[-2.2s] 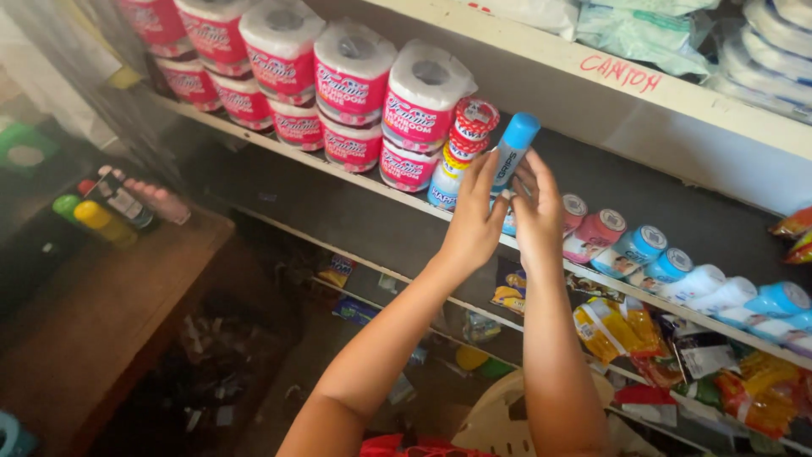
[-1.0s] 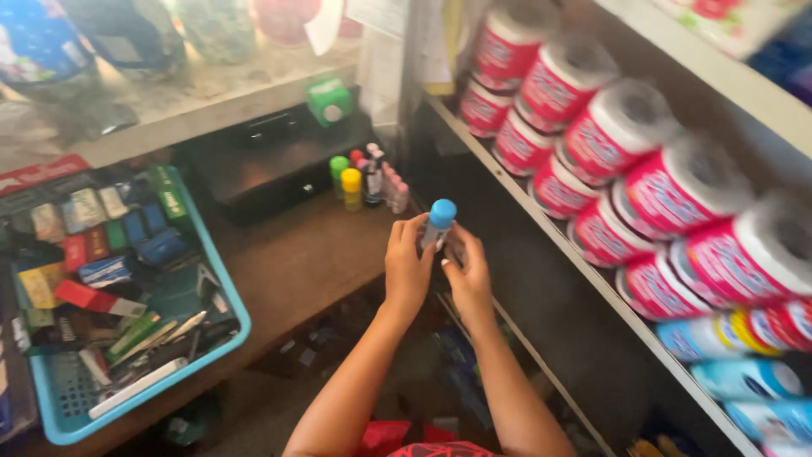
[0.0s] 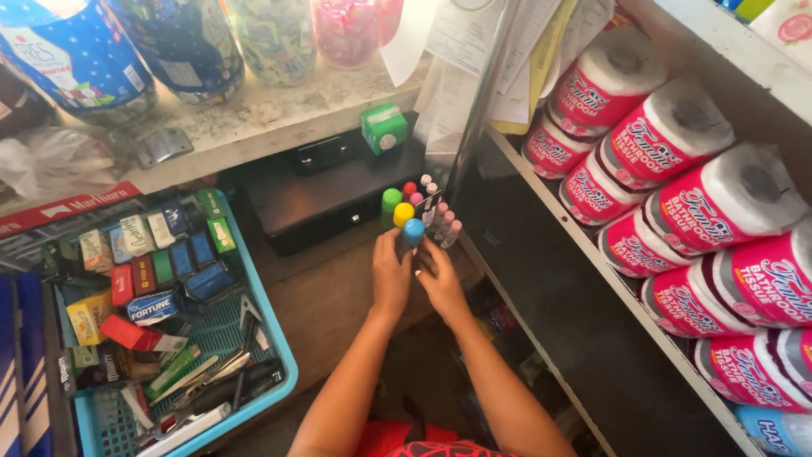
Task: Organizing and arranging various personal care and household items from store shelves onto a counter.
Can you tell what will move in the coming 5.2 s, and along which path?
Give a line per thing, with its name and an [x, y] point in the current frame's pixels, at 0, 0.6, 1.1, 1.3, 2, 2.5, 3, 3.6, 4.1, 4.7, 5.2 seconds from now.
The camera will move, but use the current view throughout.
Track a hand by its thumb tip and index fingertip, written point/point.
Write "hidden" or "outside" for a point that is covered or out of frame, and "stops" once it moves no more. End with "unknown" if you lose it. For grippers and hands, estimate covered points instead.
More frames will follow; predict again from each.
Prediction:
small bottle with blue cap: [411, 237] [416, 234] [428, 242] stops
small red tawas tub: outside outside outside outside outside outside [796, 365] [476, 255] [443, 250] [452, 264] [452, 264]
left hand: [410, 252]/[401, 230] [418, 252]/[403, 226] [596, 308]/[598, 271] [707, 370]/[730, 329] outside outside [716, 365]/[726, 319] [468, 269]/[461, 242] [440, 267]/[431, 242] [452, 265]/[442, 243] [625, 305]/[625, 261]
right hand: [417, 272]/[422, 237] [450, 277]/[455, 245] [602, 341]/[613, 300] [709, 401]/[730, 361] outside outside [735, 404]/[803, 351] [476, 284]/[487, 249] [446, 279]/[456, 245] [477, 288]/[487, 257] [625, 329]/[652, 290]

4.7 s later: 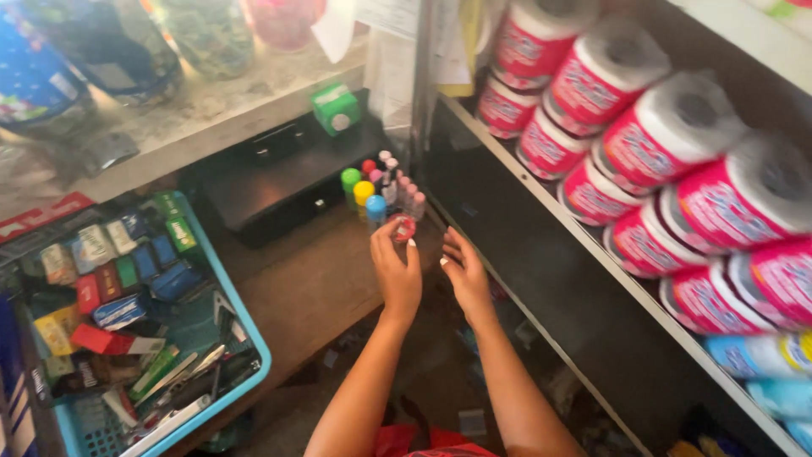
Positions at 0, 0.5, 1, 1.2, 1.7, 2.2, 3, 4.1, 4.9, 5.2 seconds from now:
small red tawas tub: outside outside outside outside outside outside [478, 220] [416, 218] [420, 233] [420, 233]
left hand: [409, 241]/[396, 221] [565, 257]/[558, 214] outside outside outside [810, 406]/outside [467, 248]/[456, 214] [412, 242]/[400, 214] [616, 300]/[621, 252] [736, 360]/[763, 308]
right hand: [444, 261]/[450, 230] [573, 281]/[595, 239] outside outside outside [802, 411]/outside [482, 258]/[497, 209] [425, 248]/[434, 210] [612, 301]/[635, 261] [735, 368]/[789, 327]

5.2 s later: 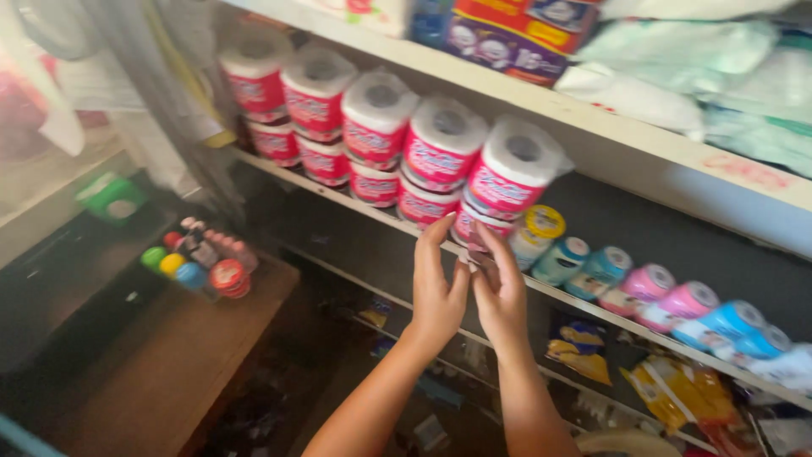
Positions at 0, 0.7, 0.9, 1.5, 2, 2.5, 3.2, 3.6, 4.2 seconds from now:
small yellow tawas tub: [543, 223] [539, 227] [539, 226] [532, 235] [435, 229] [301, 231] [215, 257] [216, 258] [217, 266]
left hand: [460, 263]/[448, 219] [529, 270]/[515, 223] [529, 270]/[516, 221] [519, 278]/[511, 231] [435, 272]/[414, 226] [321, 268]/[290, 232] [238, 292]/[207, 262] [243, 292]/[203, 266] [327, 250]/[292, 209]
right hand: [472, 269]/[480, 224] [541, 270]/[564, 233] [540, 265]/[560, 231] [531, 272]/[552, 236] [447, 264]/[463, 221] [336, 260]/[335, 216] [259, 279]/[247, 241] [260, 283]/[248, 246] [360, 245]/[361, 204]

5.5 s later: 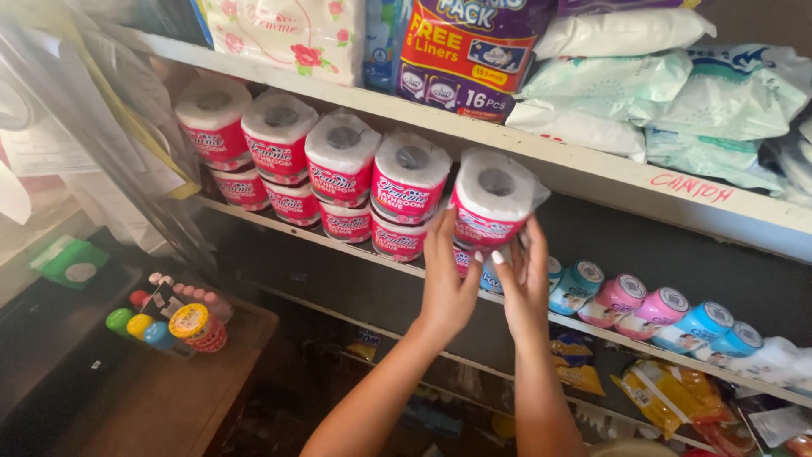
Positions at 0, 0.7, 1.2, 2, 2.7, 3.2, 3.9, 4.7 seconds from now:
pink-wrapped toilet paper roll: [494, 199] [408, 225] [173, 256] outside outside outside stops
small green box: [71, 263] [71, 263] [71, 263] [71, 263] [66, 243] outside outside outside
left hand: [476, 255]/[449, 208] [404, 285]/[357, 245] [215, 309]/[128, 295] [44, 388]/outside [28, 384]/outside [6, 400]/outside [62, 327]/outside [402, 231]/[371, 184]
right hand: [496, 254]/[527, 213] [431, 284]/[462, 234] [247, 297]/[251, 236] [83, 368]/[51, 329] [100, 256]/[98, 195] outside [93, 233]/[75, 214] [461, 203]/[467, 181]

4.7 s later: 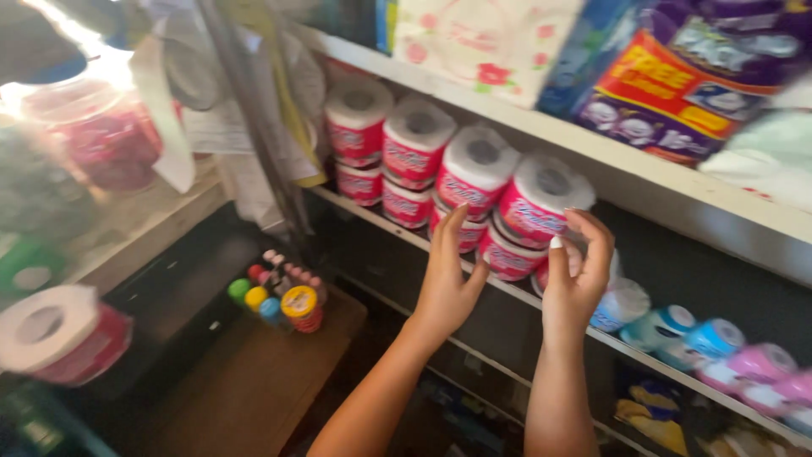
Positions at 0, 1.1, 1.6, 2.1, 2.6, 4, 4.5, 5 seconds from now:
pink-wrapped toilet paper roll: [543, 203] [552, 232] [361, 256] [135, 276] [28, 277] [11, 292] stops
left hand: [486, 258]/[462, 205] [522, 285]/[490, 233] [376, 307]/[307, 274] [189, 328]/[75, 312] [89, 325]/outside [98, 322]/outside [213, 297]/[118, 279] [371, 246]/[320, 203]
right hand: [555, 239]/[567, 218] [547, 275]/[583, 234] [398, 283]/[413, 229] [212, 297]/[214, 239] [116, 306]/[110, 251] [177, 283]/[163, 233] [270, 254]/[259, 209] [409, 230]/[416, 187]

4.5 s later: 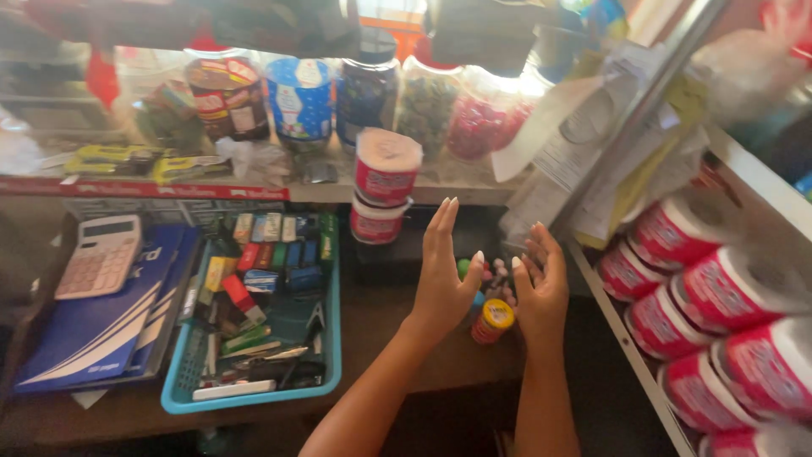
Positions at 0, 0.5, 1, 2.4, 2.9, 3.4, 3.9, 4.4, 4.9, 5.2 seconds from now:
pink-wrapped toilet paper roll: outside outside outside [569, 237] [452, 212] [430, 214] stops
left hand: [477, 256]/[452, 203] [607, 324]/[601, 259] [711, 383]/[720, 322] [538, 288]/[526, 232] [449, 250]/[425, 211] [433, 255]/[406, 217] [436, 261]/[407, 220] [488, 266]/[470, 218] [586, 293]/[582, 239] [641, 309]/[644, 259]
right hand: [518, 262]/[539, 227] [655, 343]/[699, 316] [784, 440]/outside [567, 282]/[615, 256] [456, 248]/[482, 213] [433, 250]/[456, 214] [435, 249]/[460, 215] [502, 264]/[524, 233] [606, 303]/[646, 277] [675, 339]/[726, 320]

